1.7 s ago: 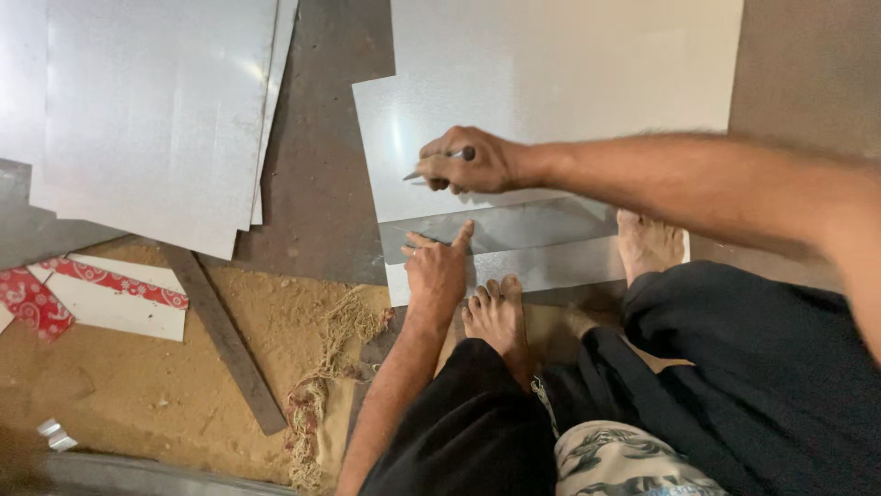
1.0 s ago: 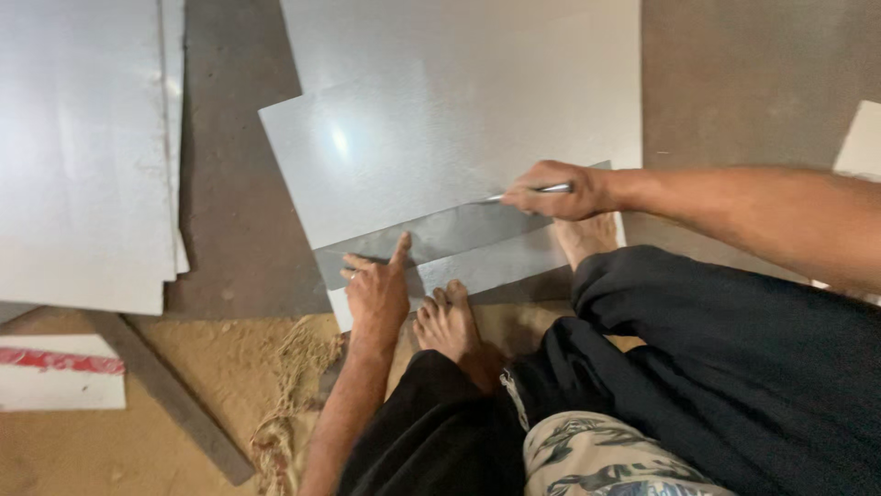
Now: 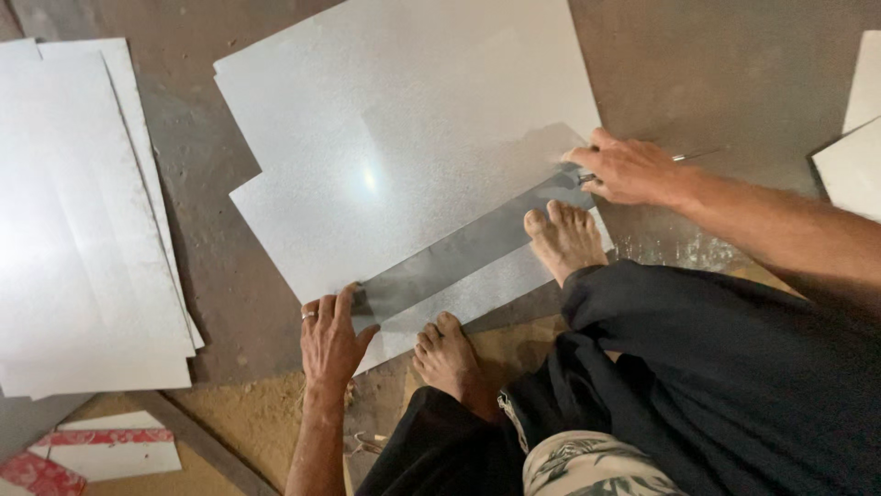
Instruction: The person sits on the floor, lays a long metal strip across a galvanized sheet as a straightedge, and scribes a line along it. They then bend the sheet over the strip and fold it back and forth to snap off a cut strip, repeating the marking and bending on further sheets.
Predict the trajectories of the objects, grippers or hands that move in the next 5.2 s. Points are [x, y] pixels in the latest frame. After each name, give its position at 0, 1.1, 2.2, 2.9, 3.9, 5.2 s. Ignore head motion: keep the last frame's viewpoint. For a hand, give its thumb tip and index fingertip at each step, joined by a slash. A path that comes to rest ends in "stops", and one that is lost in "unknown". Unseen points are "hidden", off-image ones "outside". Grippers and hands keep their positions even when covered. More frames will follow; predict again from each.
long grey metal strip: [468, 248] [231, 295] [448, 202] [448, 205] [423, 221] [422, 216]
nail-like metal scriber: [640, 165] [530, 210] [619, 147] [619, 146] [585, 126] [629, 122]
left hand: [375, 332]/[349, 290] [127, 331]/[114, 279] [302, 305]/[298, 302] [305, 306]/[301, 303] [305, 314]/[299, 310] [378, 285]/[399, 235]
right hand: [585, 194]/[565, 164] [465, 214]/[474, 198] [564, 144]/[587, 120] [563, 149]/[585, 125] [554, 152]/[571, 115] [544, 149]/[571, 130]

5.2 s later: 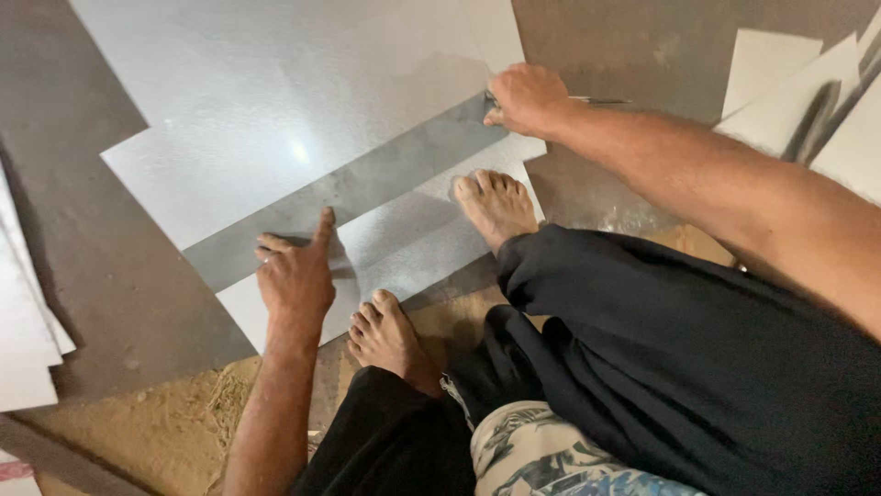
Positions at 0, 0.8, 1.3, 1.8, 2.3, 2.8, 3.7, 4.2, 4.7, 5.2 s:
long grey metal strip: [351, 189] [346, 183] [377, 168] [349, 193] [373, 190] [347, 162] [341, 139] [341, 141] [335, 145] [326, 152]
nail-like metal scriber: [557, 99] [346, 119] [199, 208] [571, 60] [512, 98] [495, 71] [505, 61] [505, 64] [493, 53] [489, 51]
left hand: [302, 266]/[325, 210] [310, 240]/[326, 195] [318, 260]/[325, 221] [305, 266]/[321, 212] [269, 294]/[228, 251] [209, 251]/[176, 257] [176, 252]/[165, 248] [177, 255]/[167, 250] [177, 254]/[163, 250] [180, 261]/[173, 257]
right hand: [478, 122]/[503, 104] [301, 124]/[344, 154] [146, 219]/[224, 230] [556, 36]/[559, 85] [497, 120]/[493, 96] [493, 117]/[493, 59] [469, 68]/[488, 45] [472, 69]/[491, 63] [469, 72]/[487, 44] [467, 76]/[486, 45]

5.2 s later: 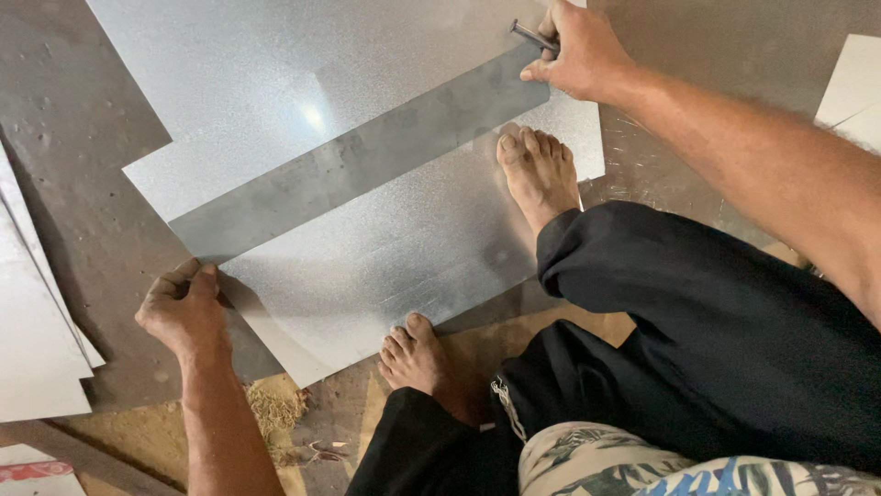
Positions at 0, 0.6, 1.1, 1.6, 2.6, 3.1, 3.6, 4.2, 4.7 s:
long grey metal strip: [361, 158] [356, 160] [353, 161] [358, 154] [390, 129] [360, 153] [331, 162] outside [505, 68]
nail-like metal scriber: [551, 47] [540, 42] [542, 37] [535, 23] [155, 181] outside [558, 63] outside [641, 123]
galvanized metal sheet: [358, 193] [358, 193] [358, 193] [358, 193] [358, 193] [358, 193] [358, 222] [346, 247] outside
left hand: [207, 270]/[199, 264] [206, 272]/[194, 262] [204, 271]/[196, 263] [199, 262]/[178, 249] [302, 235]/[305, 209] [291, 240]/[304, 170] [280, 310]/[222, 310] [237, 293]/[254, 289] outside
right hand: [522, 74]/[548, 39] [522, 75]/[543, 36] [521, 75]/[541, 40] [514, 74]/[541, 9] [60, 185]/[179, 204] outside [483, 134]/[471, 56] outside [607, 181]/[615, 97]

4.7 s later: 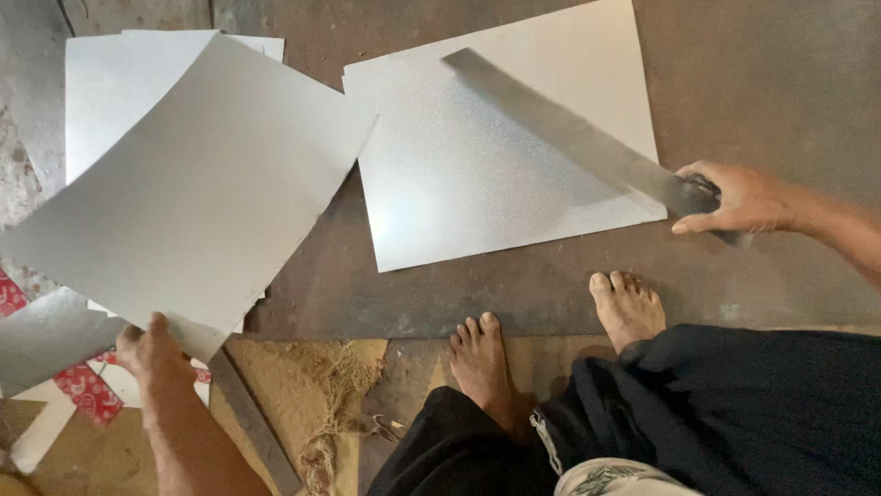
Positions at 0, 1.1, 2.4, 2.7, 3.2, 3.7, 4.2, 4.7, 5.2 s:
long grey metal strip: [592, 145] [522, 270] [517, 276] [518, 300] [519, 296] [512, 308] [513, 296] [502, 301] [515, 303]
nail-like metal scriber: [709, 190] [703, 186] [712, 249] [713, 280] [519, 224] [396, 264] [562, 268] [795, 263] [708, 273]
galvanized metal sheet: [193, 200] [335, 193] stops
galvanized metal sheet: [502, 145] [499, 189] [492, 196] stops
left hand: [155, 305]/[144, 301] [371, 305]/[370, 297] [388, 331]/[372, 320] [388, 345]/[372, 330] [417, 344]/[432, 301] [440, 345]/[450, 303] [435, 346]/[446, 301] [429, 349]/[421, 304] [388, 342]/[372, 334]
right hand: [676, 233]/[687, 173] [661, 205]/[696, 181] [653, 270]/[645, 224] [659, 303]/[652, 261] [508, 220]/[507, 248] [373, 262]/[403, 295] [540, 273]/[561, 290] [763, 245]/[772, 272] [653, 291]/[655, 263]

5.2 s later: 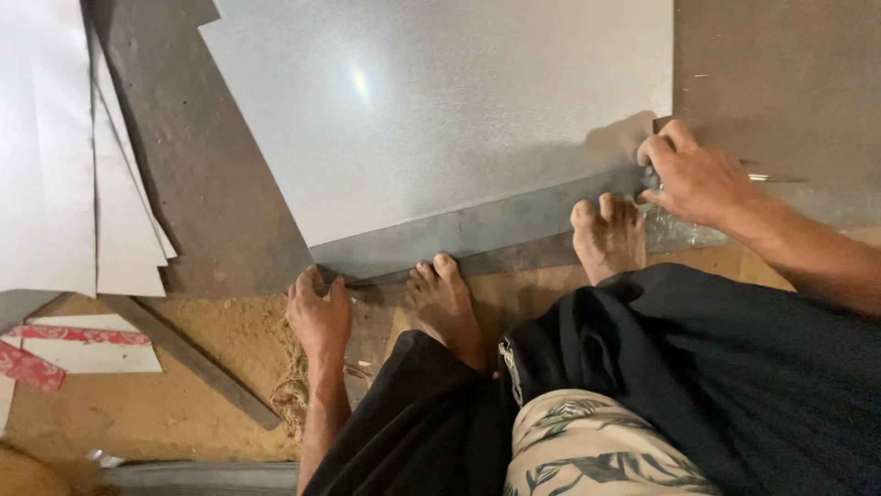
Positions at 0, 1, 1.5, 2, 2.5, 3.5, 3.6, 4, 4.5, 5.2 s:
long grey metal strip: [479, 227] [481, 166] [456, 179] [453, 179] [444, 181] [455, 164] [453, 164] [452, 164] [468, 162] [456, 177]
nail-like metal scriber: [709, 178] [701, 143] [687, 108] [680, 99] [670, 90] [657, 77] [652, 73] outside [529, 34] [405, 156]
left hand: [336, 284]/[316, 276] [309, 239]/[302, 232] [313, 247]/[302, 237] [310, 246]/[300, 239] [306, 250]/[295, 242] [346, 240]/[356, 186] [352, 238]/[375, 179] [357, 237]/[380, 179] [362, 231]/[385, 176] [374, 226]/[387, 175]
right hand: [639, 201]/[646, 165] [652, 105]/[678, 110] [640, 114]/[670, 91] [634, 119]/[667, 98] [634, 121]/[664, 99] [628, 108]/[654, 91] [629, 103]/[653, 87] outside/[649, 27] [509, 57]/[511, 51] [391, 166]/[389, 173]

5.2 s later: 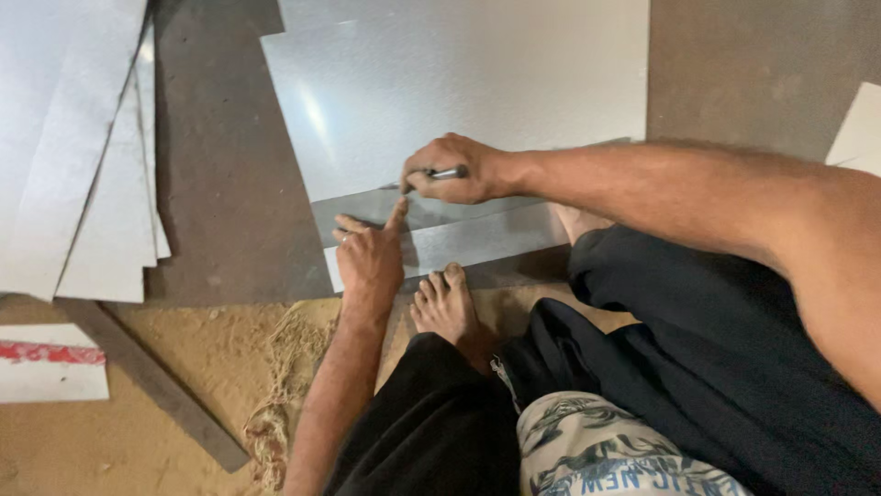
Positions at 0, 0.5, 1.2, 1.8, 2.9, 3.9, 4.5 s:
long grey metal strip: [461, 204] [452, 200] [483, 184] [370, 131] [478, 148] [468, 155] [457, 159]
nail-like metal scriber: [429, 175] [717, 154] [644, 100] [609, 163] [653, 143] [641, 119] [632, 111]
left hand: [380, 243]/[399, 197] [380, 250]/[390, 205] [452, 229]/[430, 169] [251, 131]/[164, 45] [289, 201]/[287, 198] [305, 213]/[293, 205] [304, 215]/[293, 207]
right hand: [419, 181]/[411, 191] [716, 152]/[692, 149] [603, 107]/[616, 106] [553, 152]/[539, 141] [623, 137]/[636, 133] [615, 141]/[634, 122] [611, 144]/[632, 121]

